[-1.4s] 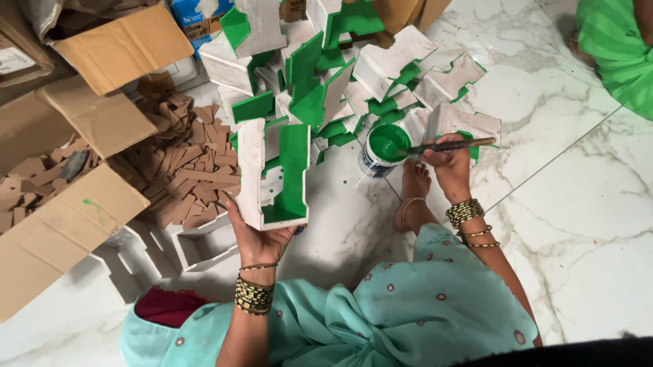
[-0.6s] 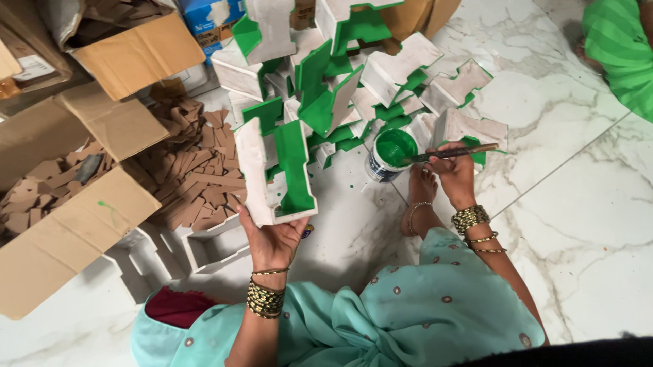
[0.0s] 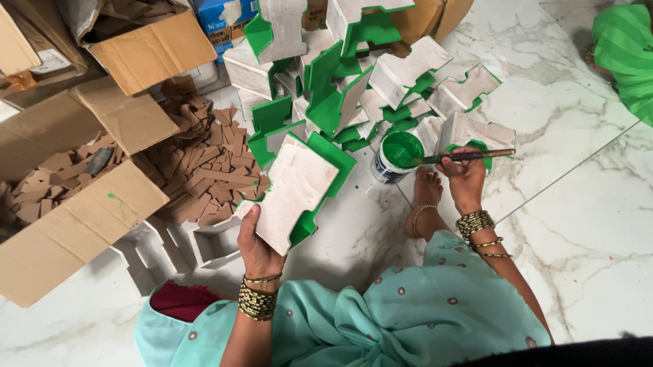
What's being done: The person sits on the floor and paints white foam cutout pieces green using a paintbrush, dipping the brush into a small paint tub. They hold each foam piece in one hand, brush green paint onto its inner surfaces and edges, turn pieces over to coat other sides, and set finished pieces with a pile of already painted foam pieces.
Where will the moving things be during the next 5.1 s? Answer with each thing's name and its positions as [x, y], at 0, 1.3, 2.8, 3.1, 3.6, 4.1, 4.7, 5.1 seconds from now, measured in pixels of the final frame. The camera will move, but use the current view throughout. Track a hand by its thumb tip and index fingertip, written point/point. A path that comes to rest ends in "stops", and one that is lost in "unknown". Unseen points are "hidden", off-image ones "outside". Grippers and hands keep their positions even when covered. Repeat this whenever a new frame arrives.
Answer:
white and green U-shaped foam piece: [298, 190] [294, 188] [291, 162] [291, 160] [310, 164] [306, 182] [310, 186] [317, 186]
long-handled paintbrush: [461, 157] [462, 156] [471, 155] [464, 157] [462, 133] [427, 149] [416, 205] [423, 228]
left hand: [253, 206]/[268, 192] [305, 234]/[309, 263] [244, 189]/[273, 175] [248, 187]/[287, 177] [267, 193]/[312, 192] [258, 211]/[309, 209] [262, 213]/[317, 213] [267, 214]/[321, 213]
right hand: [442, 154]/[454, 145] [443, 150]/[458, 143] [456, 150]/[469, 141] [473, 148]/[478, 145] [481, 133]/[487, 113] [404, 170]/[444, 114] [394, 217]/[401, 188] [395, 237]/[410, 210]

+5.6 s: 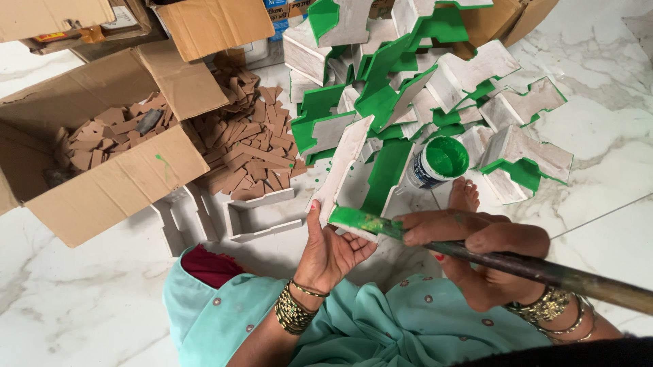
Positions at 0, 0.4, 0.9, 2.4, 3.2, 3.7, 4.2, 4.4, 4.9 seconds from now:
long-handled paintbrush: [490, 259] [492, 256] [494, 261] [505, 234] [505, 248] [505, 256] [506, 261] [504, 262] [488, 268]
right hand: [444, 259]/[471, 241] [445, 256]/[473, 239] [444, 260]/[470, 241] [459, 235]/[496, 212] [457, 244]/[488, 231] [452, 244]/[487, 233] [442, 248]/[472, 230] [449, 249]/[481, 239] [438, 245]/[458, 237]

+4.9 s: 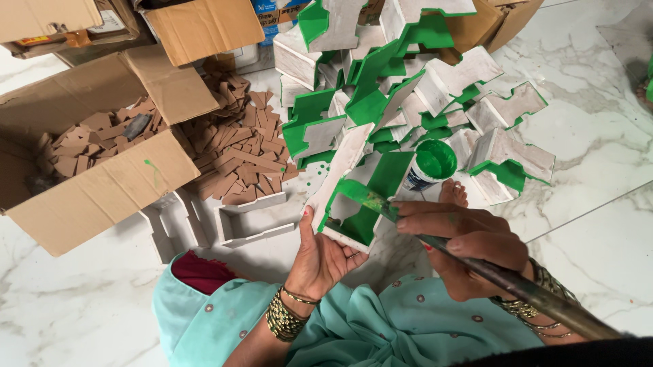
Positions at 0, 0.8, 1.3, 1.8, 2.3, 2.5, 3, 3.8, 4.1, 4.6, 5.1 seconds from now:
long-handled paintbrush: [480, 264] [446, 254] [444, 253] [493, 236] [505, 236] [503, 245] [511, 241] [529, 213] [524, 224] [522, 219] [509, 242]
right hand: [431, 243]/[450, 234] [424, 235]/[444, 247] [421, 234]/[435, 244] [452, 217]/[496, 212] [461, 216]/[500, 210] [450, 226]/[475, 217] [462, 216]/[488, 209] [477, 189]/[529, 190] [468, 199]/[510, 193] [465, 195]/[513, 190] [450, 226]/[497, 217]

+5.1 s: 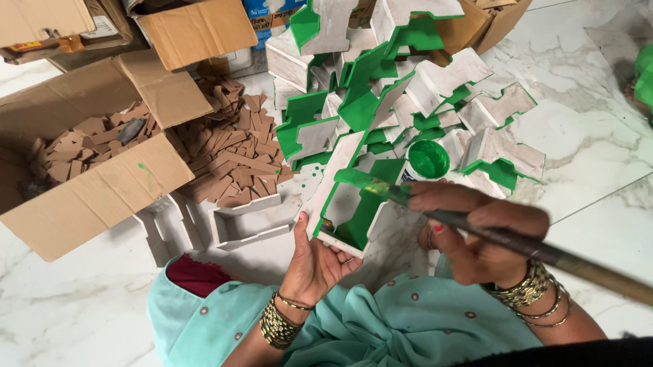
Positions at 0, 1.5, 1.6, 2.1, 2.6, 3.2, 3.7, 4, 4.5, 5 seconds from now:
white and green U-shaped foam piece: [352, 196] [304, 174] [302, 173] [304, 173] [305, 171] [307, 172] [310, 173] [306, 172] stops
long-handled paintbrush: [492, 233] [458, 252] [457, 250] [453, 256] [456, 264] [455, 259] [453, 265] [451, 264] [453, 263] [458, 265]
left hand: [298, 212]/[349, 219] [271, 213]/[312, 202] [267, 212]/[310, 201] [268, 214]/[309, 202] [269, 212]/[308, 200] [270, 213]/[309, 200] [274, 213]/[312, 201] [271, 214]/[308, 202] stops
right hand: [436, 220]/[479, 209] [424, 254]/[457, 238] [415, 253]/[443, 234] [403, 254]/[425, 237] [404, 262]/[420, 238] [413, 262]/[437, 239] [412, 269]/[445, 246] [401, 258]/[417, 240] [404, 257]/[419, 242] [410, 261]/[425, 243]

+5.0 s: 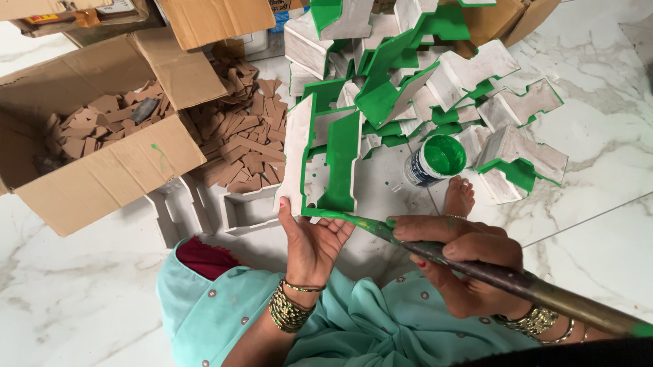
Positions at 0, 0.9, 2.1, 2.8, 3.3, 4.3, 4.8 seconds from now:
white and green U-shaped foam piece: [318, 159] [318, 156] [327, 157] [323, 158] [329, 163] [338, 173] [336, 170]
long-handled paintbrush: [482, 271] [500, 257] [498, 254] [497, 262] [512, 225] [505, 153] [536, 182]
left hand: [281, 201]/[323, 193] [278, 196]/[325, 192] [287, 195]/[332, 193] stops
right hand: [428, 262]/[449, 247] [442, 255]/[463, 232] [453, 254]/[491, 234] [437, 256]/[454, 234] [461, 227]/[491, 206] [515, 163]/[533, 136] [479, 195]/[532, 164]

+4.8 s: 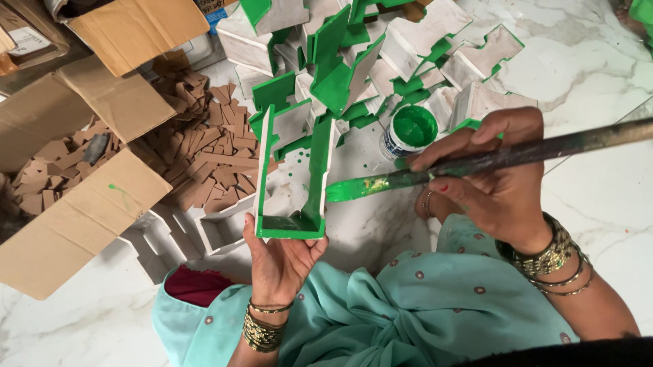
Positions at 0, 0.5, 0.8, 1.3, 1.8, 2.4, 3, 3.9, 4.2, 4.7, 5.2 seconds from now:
white and green U-shaped foam piece: [296, 177] [300, 178] [299, 178] [297, 176] [295, 176] [295, 177] [294, 178] [287, 176] [285, 176] stops
long-handled paintbrush: [490, 160] [483, 176] [481, 183] [479, 193] [476, 195] [480, 203] [481, 204] [463, 225] [456, 239] [454, 245] [448, 255]
right hand: [437, 182]/[482, 142] [409, 202]/[443, 164] [413, 197]/[453, 165] [409, 208]/[447, 178] [404, 209]/[433, 184] [403, 214]/[438, 192] [405, 205]/[426, 196] [391, 220]/[419, 205] [377, 218]/[414, 206] [373, 226]/[411, 215] [377, 229]/[412, 228]

